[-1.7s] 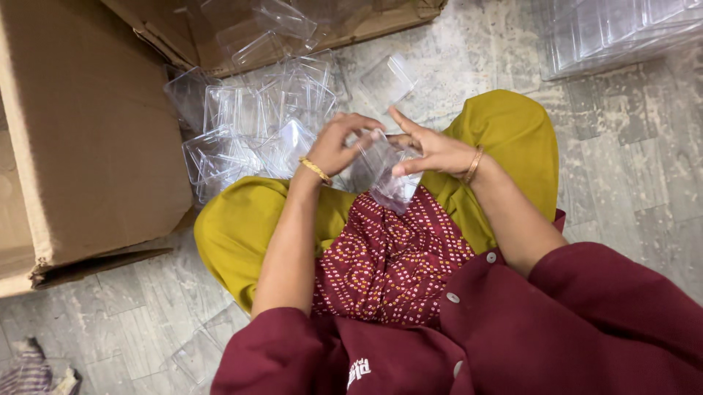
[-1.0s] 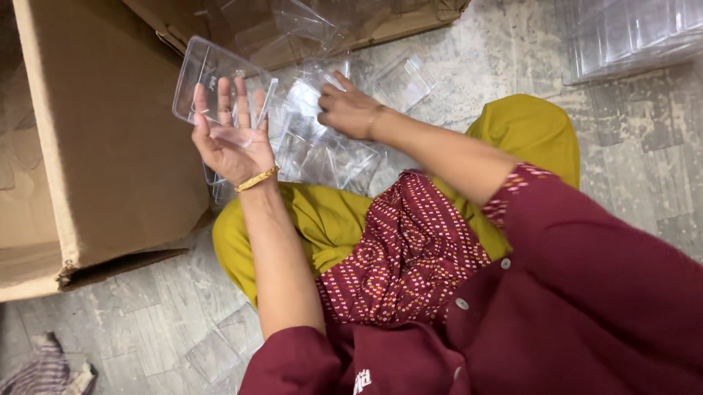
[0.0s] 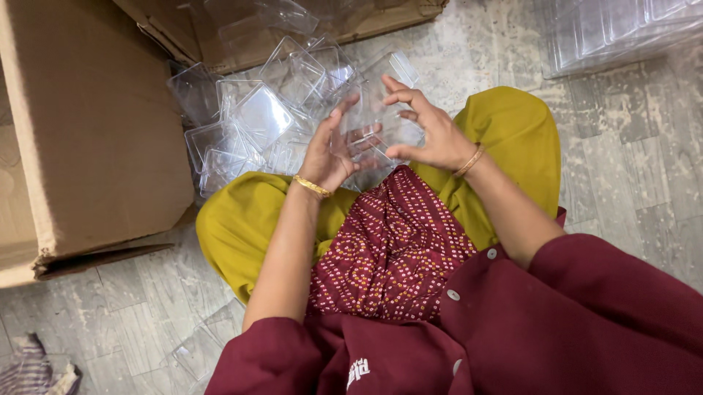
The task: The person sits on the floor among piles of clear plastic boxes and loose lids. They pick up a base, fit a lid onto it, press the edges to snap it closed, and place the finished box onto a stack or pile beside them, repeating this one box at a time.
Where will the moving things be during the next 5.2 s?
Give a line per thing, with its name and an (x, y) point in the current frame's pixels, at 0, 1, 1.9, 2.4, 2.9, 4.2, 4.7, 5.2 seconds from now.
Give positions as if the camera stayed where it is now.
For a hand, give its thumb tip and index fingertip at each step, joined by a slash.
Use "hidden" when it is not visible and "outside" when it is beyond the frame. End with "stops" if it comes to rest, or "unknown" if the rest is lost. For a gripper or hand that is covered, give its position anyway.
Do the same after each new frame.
clear plastic box base: (388, 76) (388, 76) (388, 76) (388, 76) (388, 76) (347, 115) (362, 125) (364, 126)
clear plastic lid: hidden hidden hidden hidden hidden (437, 82) (396, 122) (382, 125)
left hand: (336, 114)/(357, 98) (362, 117)/(363, 100) (335, 101)/(335, 91) (336, 101)/(339, 93) (340, 97)/(347, 92) (309, 91)/(335, 80) (346, 104)/(370, 99) (352, 104)/(374, 101)
right hand: (388, 154)/(387, 100) (385, 172)/(385, 84) unknown

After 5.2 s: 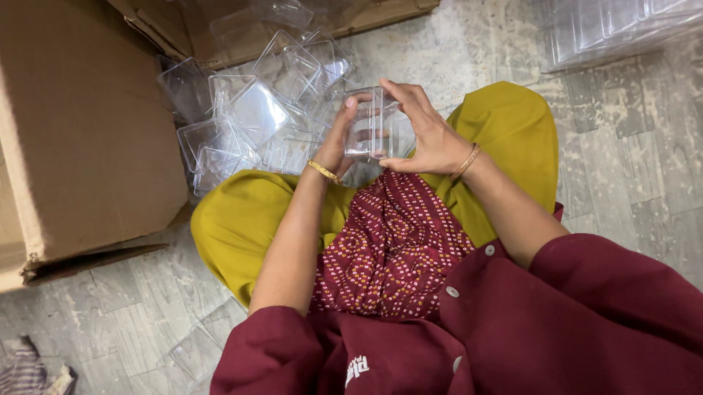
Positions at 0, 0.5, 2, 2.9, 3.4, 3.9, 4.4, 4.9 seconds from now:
clear plastic box base: (362, 123) (361, 124) (576, 137) stops
clear plastic lid: (381, 123) (378, 124) (595, 135) stops
clear plastic box base: hidden hidden hidden (315, 91) (347, 113) (359, 123) (362, 123) (366, 124)
clear plastic lid: hidden hidden hidden (358, 120) (386, 124) (392, 122) (385, 123) (383, 124)
left hand: (350, 101)/(372, 98) (351, 102)/(372, 97) (317, 106)/(304, 78) (303, 81)/(295, 70) (322, 93)/(336, 83) (348, 102)/(355, 91) (354, 104)/(366, 96) (357, 103)/(370, 94)
right hand: (386, 166)/(383, 80) (379, 168)/(379, 81) (420, 95)/(421, 92) (364, 113)/(363, 103) (386, 136)/(388, 115) (385, 159)/(403, 79) (380, 166)/(389, 76) (382, 168)/(385, 80)

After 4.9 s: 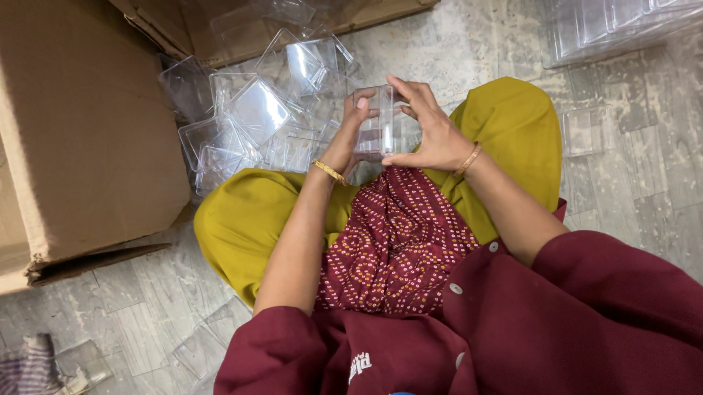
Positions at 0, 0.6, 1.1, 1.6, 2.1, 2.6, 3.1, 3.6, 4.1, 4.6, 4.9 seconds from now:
clear plastic box base: (371, 121) (370, 121) (376, 121) (604, 128) (596, 129) (599, 128) (603, 128) stops
clear plastic lid: (389, 121) (386, 120) (391, 120) (622, 126) (613, 127) (618, 126) (623, 125) stops
clear plastic box base: hidden hidden hidden hidden hidden hidden hidden (383, 105) (388, 117) (290, 44) (298, 32)
left hand: (360, 99)/(373, 91) (355, 101)/(369, 96) (361, 101)/(377, 97) (343, 107)/(334, 89) (344, 108)/(339, 92) (332, 93)/(322, 73) (322, 78)/(308, 57) (364, 115)/(362, 75) (359, 105)/(367, 80) (275, 74)/(256, 62) (291, 73)/(287, 73)
right hand: (386, 165)/(389, 77) (386, 169)/(385, 83) (381, 167)/(386, 80) (573, 132)/(643, 102) (574, 126)/(641, 102) (364, 45)/outside (313, 23)/outside (406, 107)/(395, 70) (392, 99)/(386, 80) (399, 43)/(398, 42) (397, 104)/(398, 77)

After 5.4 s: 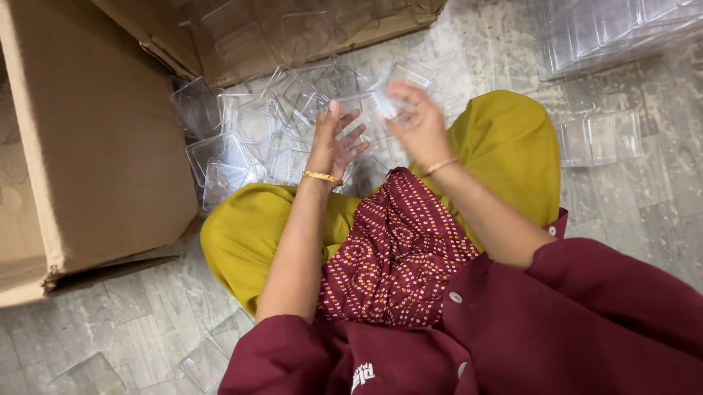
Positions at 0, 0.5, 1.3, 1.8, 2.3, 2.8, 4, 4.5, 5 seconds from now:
clear plastic box base: (357, 126) (359, 136) (361, 137) (363, 140) (375, 148) (646, 137) (628, 131) stops
clear plastic lid: (392, 108) (386, 125) (378, 134) (379, 139) (391, 147) (661, 137) (652, 127) stops
clear plastic box base: (404, 82) (404, 82) (404, 82) (404, 82) (404, 82) (404, 82) (343, 111) (319, 104) (315, 102)
left hand: (332, 107)/(340, 110) (336, 105)/(367, 114) (342, 108)/(369, 117) (349, 111)/(376, 122) (355, 116)/(384, 128) (351, 124)/(355, 124) (347, 95)/(326, 83) (321, 88)/(301, 83) (322, 90)/(300, 81)
right hand: (386, 116)/(389, 91) (383, 159)/(382, 106) (382, 175)/(371, 94) (383, 177)/(372, 103) (387, 188)/(377, 104) (594, 146)/(661, 109) (365, 123)/(354, 131) (376, 83)/(376, 84) (428, 77)/(436, 53)

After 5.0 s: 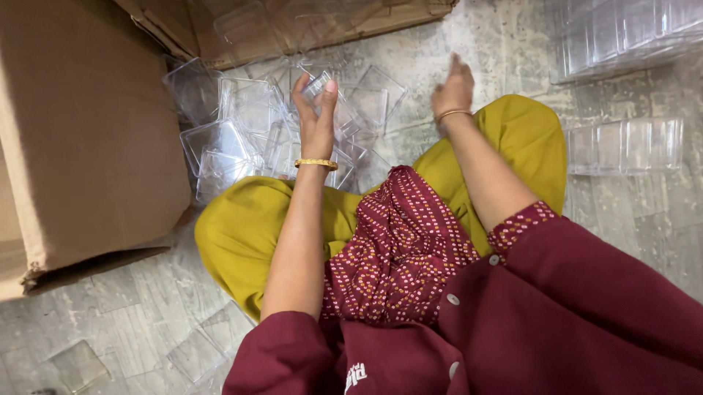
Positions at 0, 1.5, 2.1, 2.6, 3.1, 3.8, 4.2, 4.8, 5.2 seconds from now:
clear plastic box base: (321, 97) (375, 132) (382, 144) (691, 152) (671, 144) hidden hidden (675, 150) (675, 150)
clear plastic lid: hidden (400, 134) (408, 146) outside outside hidden hidden hidden hidden
left hand: (331, 86)/(306, 73) (360, 108)/(381, 106) (360, 120)/(384, 115) (347, 118)/(341, 99) (347, 115)/(344, 100) (321, 110)/(309, 75) (350, 99)/(327, 52) (370, 120)/(339, 65) (375, 129)/(352, 70)
right hand: (439, 76)/(449, 51) (389, 176)/(397, 92) (383, 184)/(391, 101) (632, 153)/outside (629, 150)/outside (322, 34)/outside (364, 76)/(364, 39) (380, 119)/(375, 109) (385, 126)/(383, 117)

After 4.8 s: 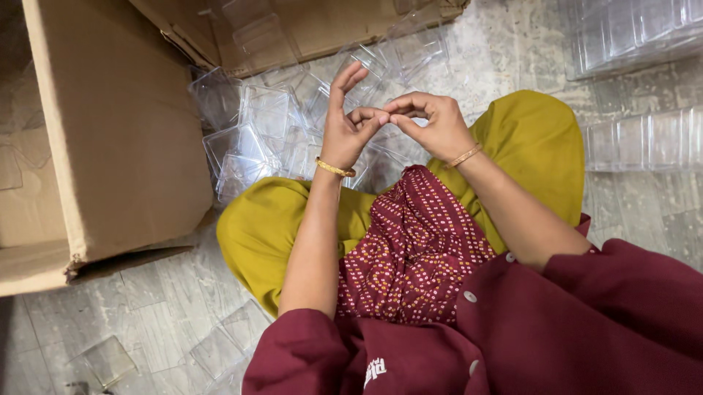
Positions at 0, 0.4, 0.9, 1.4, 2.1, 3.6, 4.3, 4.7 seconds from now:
clear plastic box base: hidden hidden hidden (364, 93) (381, 121) (387, 126) (385, 131) (618, 110)
clear plastic lid: hidden hidden hidden (408, 108) (418, 118) (407, 125) (401, 131) (643, 111)
left hand: (384, 119)/(354, 66) (389, 128)/(366, 71) (367, 111)/(350, 70) (363, 98)/(344, 70) (359, 99)/(382, 100) (372, 104)/(391, 106) (372, 107)/(393, 111) (346, 103)/(345, 97)
right hand: (394, 118)/(389, 108) (399, 124)/(397, 116) (422, 98)/(428, 89) (403, 110)/(396, 114) (411, 152)/(417, 85) (404, 169)/(404, 84) (394, 176)/(399, 90) (587, 113)/(678, 57)

